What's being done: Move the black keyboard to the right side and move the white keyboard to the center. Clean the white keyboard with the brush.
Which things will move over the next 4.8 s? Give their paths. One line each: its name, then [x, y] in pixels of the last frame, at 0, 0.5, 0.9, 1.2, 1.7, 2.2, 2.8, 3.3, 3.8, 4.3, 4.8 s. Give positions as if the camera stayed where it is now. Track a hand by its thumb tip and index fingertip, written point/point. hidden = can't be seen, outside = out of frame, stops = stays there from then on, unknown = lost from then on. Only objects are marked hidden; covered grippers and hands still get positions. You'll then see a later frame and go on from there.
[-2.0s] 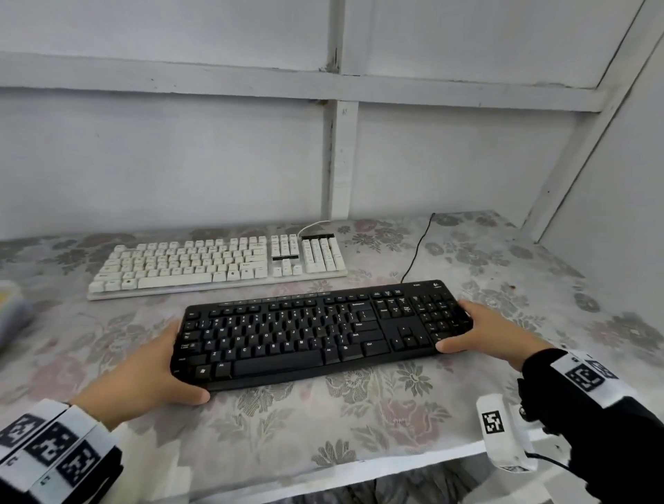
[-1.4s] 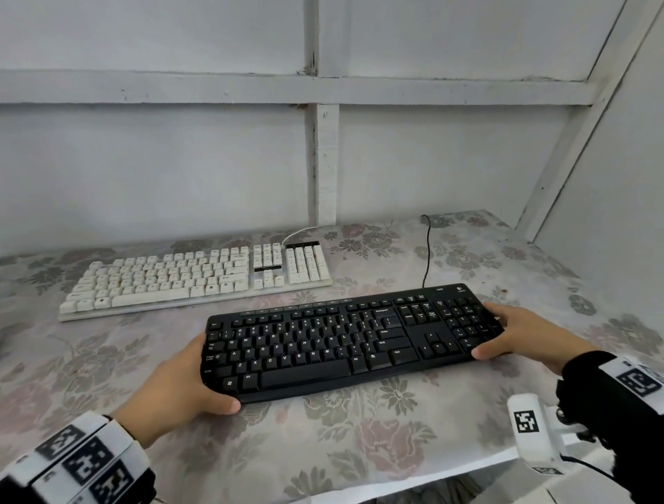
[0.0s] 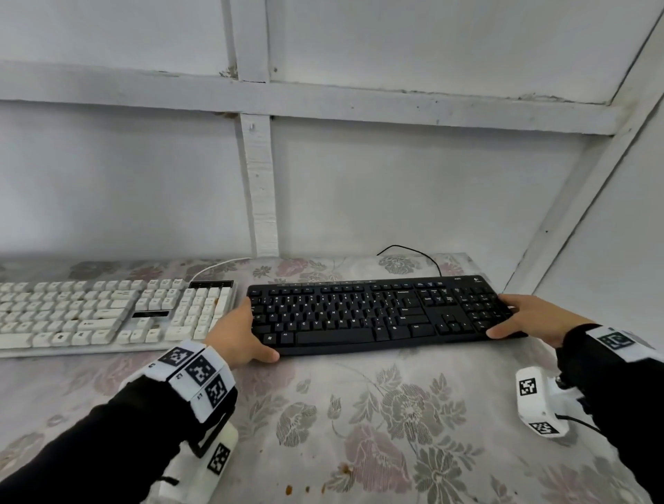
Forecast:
white keyboard: [88, 314] [88, 314] [88, 314] [88, 314] [88, 314] [81, 315] [71, 352] [19, 418] [45, 439] [48, 436] [44, 441]
left hand: [278, 358]/[264, 303] [279, 348]/[265, 301] [254, 352]/[242, 306] [159, 371]/[158, 317] outside outside outside outside outside outside outside
right hand: [491, 343]/[479, 314] [490, 335]/[480, 311] [426, 325]/[437, 294] [292, 340]/[313, 298] [160, 347]/[184, 316] [165, 339]/[160, 328] [163, 377]/[227, 350] [163, 460]/[174, 427] [211, 481]/[232, 439] [195, 451]/[258, 385] outside

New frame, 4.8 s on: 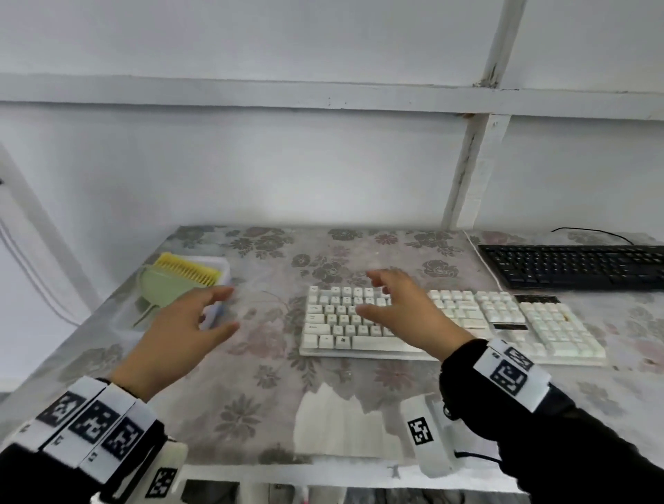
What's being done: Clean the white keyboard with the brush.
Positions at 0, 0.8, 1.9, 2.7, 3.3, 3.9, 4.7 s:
white keyboard: [451, 323] [451, 323] [451, 323] [436, 325] [428, 321] stops
green brush with yellow bristles: [174, 281] [169, 276] [419, 256] [570, 309] [571, 300] [642, 275] [635, 325]
left hand: [240, 320]/[236, 286] [135, 335]/[156, 284] [278, 318]/[264, 261] [349, 358]/[318, 303] [318, 360]/[302, 311] [323, 355]/[314, 289] [324, 356]/[313, 288]
right hand: [354, 304]/[363, 268] [160, 318]/[140, 308] [433, 236]/[433, 215] [602, 295]/[600, 287] [603, 292]/[604, 280] outside [663, 310]/[648, 283]

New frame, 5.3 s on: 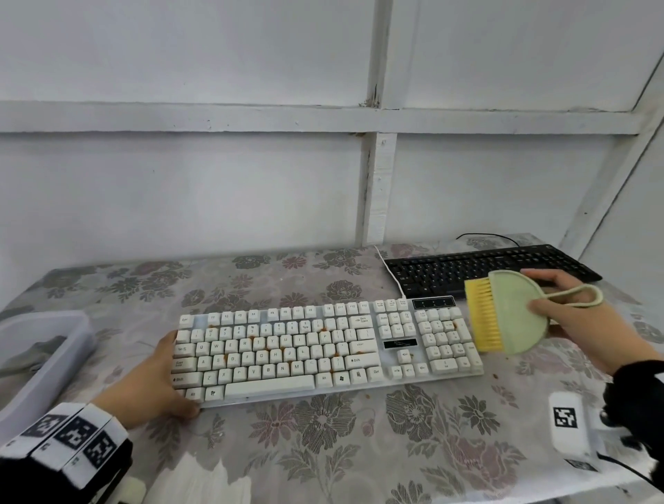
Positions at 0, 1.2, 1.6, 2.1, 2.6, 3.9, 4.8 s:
green brush with yellow bristles: [508, 313] [490, 317] [493, 350] [485, 349] [458, 302] [473, 353] [448, 313]
right hand: [527, 306]/[515, 277] [504, 301]/[485, 277] [501, 333]/[484, 313] [493, 338]/[476, 318] [469, 286]/[458, 261] [479, 341]/[464, 322] [460, 294]/[448, 272]

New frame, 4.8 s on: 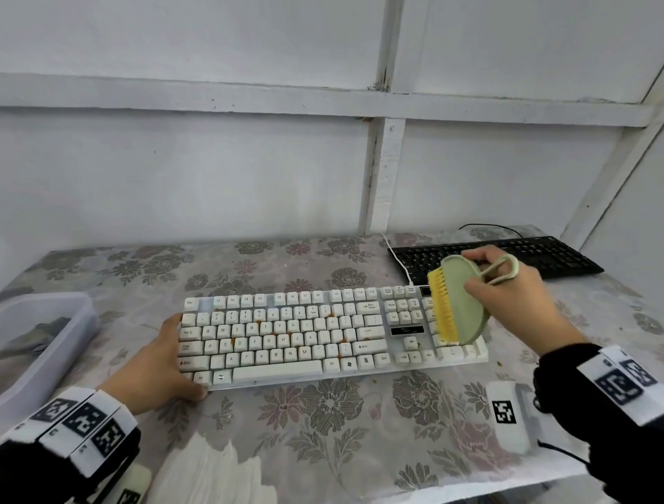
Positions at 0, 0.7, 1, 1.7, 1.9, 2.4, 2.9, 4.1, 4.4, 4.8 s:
green brush with yellow bristles: [458, 300] [467, 327] [466, 308] [448, 303] [453, 338] [455, 320] [442, 342] [439, 310] [420, 328] [419, 310]
right hand: [471, 282]/[458, 260] [474, 311]/[463, 292] [480, 292]/[469, 268] [459, 288]/[444, 265] [456, 313]/[444, 301] [463, 298]/[452, 281] [444, 320]/[432, 307] [449, 289]/[439, 268] [423, 313]/[414, 297] [427, 291]/[417, 270]

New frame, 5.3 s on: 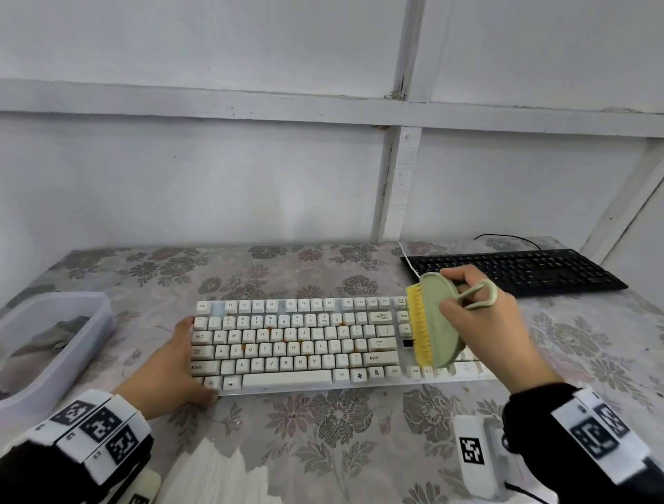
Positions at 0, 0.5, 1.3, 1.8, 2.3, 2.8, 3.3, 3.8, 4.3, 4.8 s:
green brush with yellow bristles: [436, 320] [428, 324] [421, 364] [423, 358] [405, 376] [399, 372] [394, 358] [380, 312] [380, 312] [389, 322]
right hand: [446, 303]/[436, 282] [441, 305]/[429, 284] [425, 341]/[413, 325] [427, 327]/[415, 314] [413, 349]/[402, 334] [401, 347]/[394, 336] [401, 334]/[393, 321] [389, 291]/[382, 272] [391, 290]/[384, 272] [396, 296]/[391, 282]

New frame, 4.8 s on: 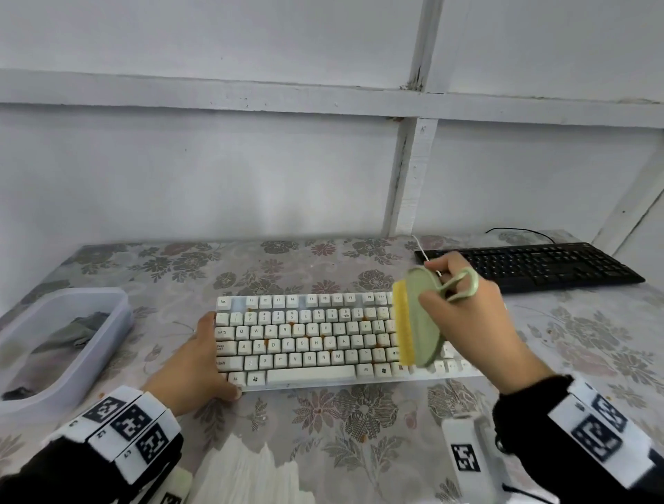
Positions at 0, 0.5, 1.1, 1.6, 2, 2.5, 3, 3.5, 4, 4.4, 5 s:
white keyboard: [368, 338] [368, 338] [368, 338] [368, 337] [368, 338] [352, 339] [352, 338] [352, 338] [358, 338] [354, 338] [339, 338]
green brush with yellow bristles: [418, 317] [413, 336] [402, 325] [404, 338] [398, 377] [374, 335] [372, 324] [375, 339] [385, 339] [376, 356] [356, 341]
left hand: [241, 394]/[228, 315] [240, 392]/[229, 314] [241, 392]/[229, 314] [241, 394]/[228, 313] [242, 392]/[229, 314] [241, 392]/[231, 315] [241, 392]/[232, 315] [228, 402]/[234, 315] [230, 400]/[232, 319] [230, 401]/[228, 331] [232, 398]/[227, 331]
right hand: [424, 290]/[419, 276] [412, 302]/[409, 292] [406, 294]/[403, 280] [405, 302]/[403, 292] [394, 341]/[392, 335] [377, 311]/[373, 300] [377, 297]/[374, 282] [377, 317]/[373, 301] [388, 310]/[382, 294] [378, 335]/[375, 321] [357, 321]/[352, 308]

